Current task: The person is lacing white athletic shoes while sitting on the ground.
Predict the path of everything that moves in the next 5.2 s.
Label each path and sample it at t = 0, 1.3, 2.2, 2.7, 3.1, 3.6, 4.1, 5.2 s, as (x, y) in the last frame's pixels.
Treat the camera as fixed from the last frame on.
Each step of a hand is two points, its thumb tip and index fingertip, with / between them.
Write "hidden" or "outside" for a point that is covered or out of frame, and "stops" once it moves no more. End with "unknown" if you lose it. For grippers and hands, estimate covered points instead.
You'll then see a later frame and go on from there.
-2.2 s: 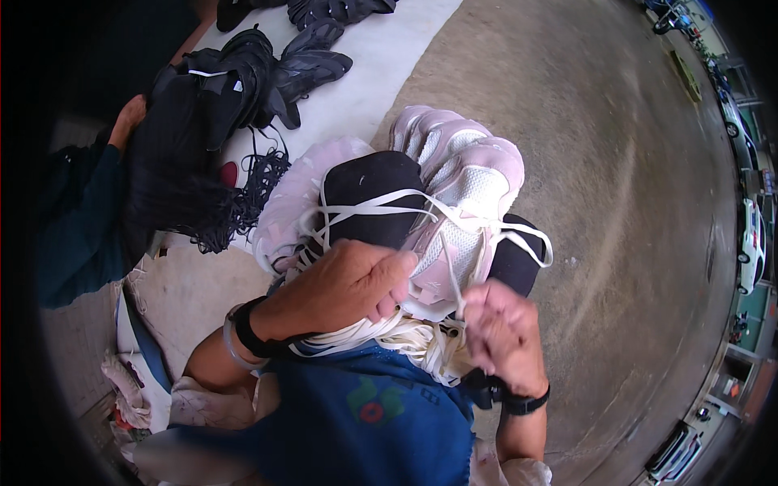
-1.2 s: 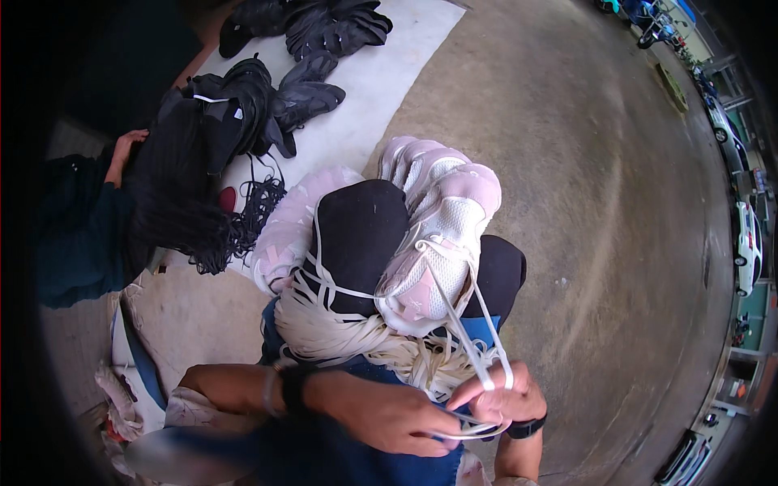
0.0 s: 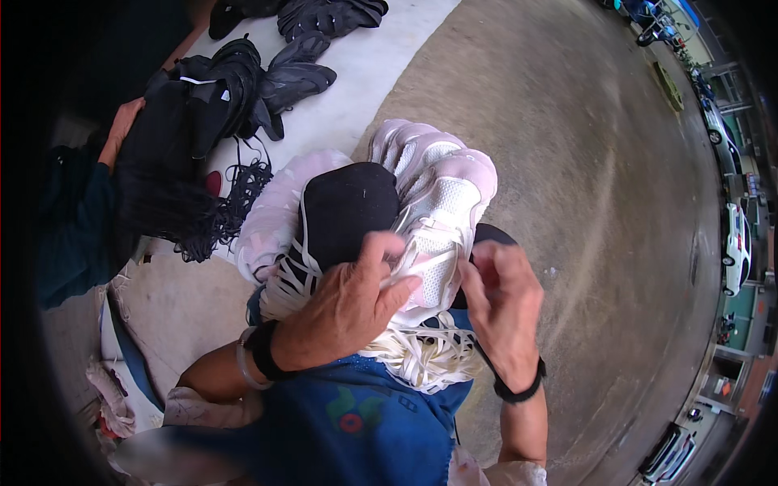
white flat shoelace: (428, 253) (435, 239) (431, 251) (427, 254) (424, 256) (435, 240) (443, 232) (430, 245)
left hand: (412, 284)/(402, 259) (388, 272)/(415, 240) (402, 276)/(418, 248) (394, 271)/(393, 265) (390, 280)/(382, 279) (419, 236)/(408, 224) (418, 229)/(412, 218) (403, 278)/(401, 269)
right hand: (469, 269)/(477, 260) (450, 262)/(460, 246) (453, 262)/(453, 249) (459, 267)/(461, 256) (437, 287)/(459, 244) (460, 253)/(463, 238) (460, 253)/(464, 244) (455, 264)/(456, 252)

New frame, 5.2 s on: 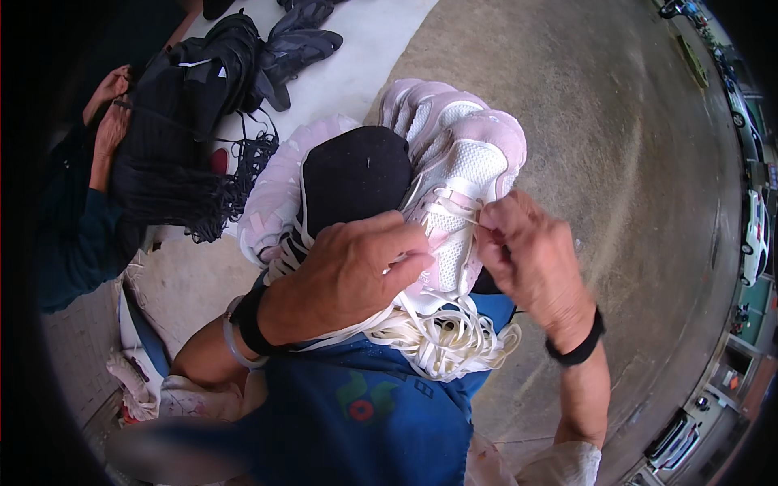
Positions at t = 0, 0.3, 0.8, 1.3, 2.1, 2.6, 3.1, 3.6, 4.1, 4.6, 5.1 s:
white flat shoelace: (450, 221) (442, 241) (438, 224) (453, 225) (436, 251) (433, 248) (461, 262) (416, 259) (439, 227) (456, 232) (458, 226)
left hand: (419, 260)/(417, 250) (400, 270)/(385, 276) (395, 239)/(379, 254) (414, 295)/(393, 299) (426, 328)/(410, 328) (434, 347)/(437, 336) (439, 332)/(438, 349) (411, 256)/(436, 260) (218, 239)/(224, 275) (82, 317)/(81, 309) (396, 231)/(398, 217)
right hand: (479, 243)/(480, 229) (455, 268)/(469, 239) (471, 242)/(484, 208) (484, 230)/(486, 218) (472, 265)/(477, 230) (435, 295)/(440, 253) (472, 292)/(451, 289) (412, 338)/(399, 339) (555, 256)/(539, 257) (576, 248)/(568, 241) (604, 259)/(596, 248)

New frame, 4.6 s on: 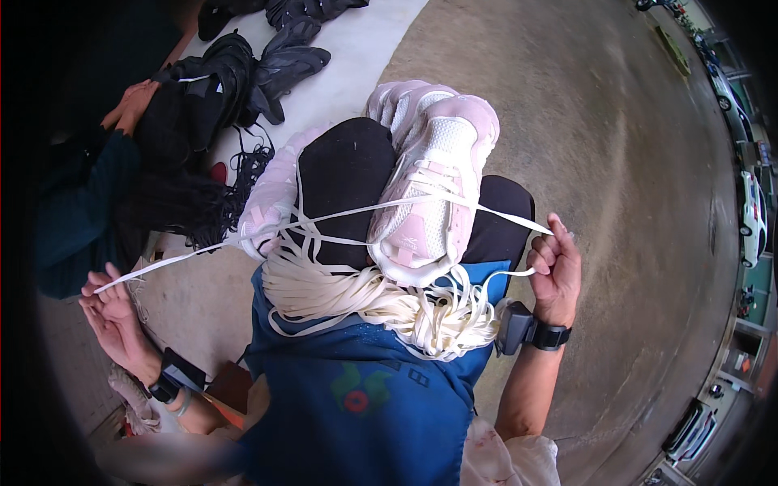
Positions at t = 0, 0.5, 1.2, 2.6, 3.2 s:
left hand: (86, 303)/(86, 295) (378, 203)/(380, 194) (373, 189)/(361, 191) (372, 194)/(368, 190) (355, 178)/(362, 165)
right hand: (559, 222)/(550, 216) (585, 226)/(576, 215) (551, 274)/(548, 262) (484, 341)/(481, 333) (510, 292)/(507, 281)

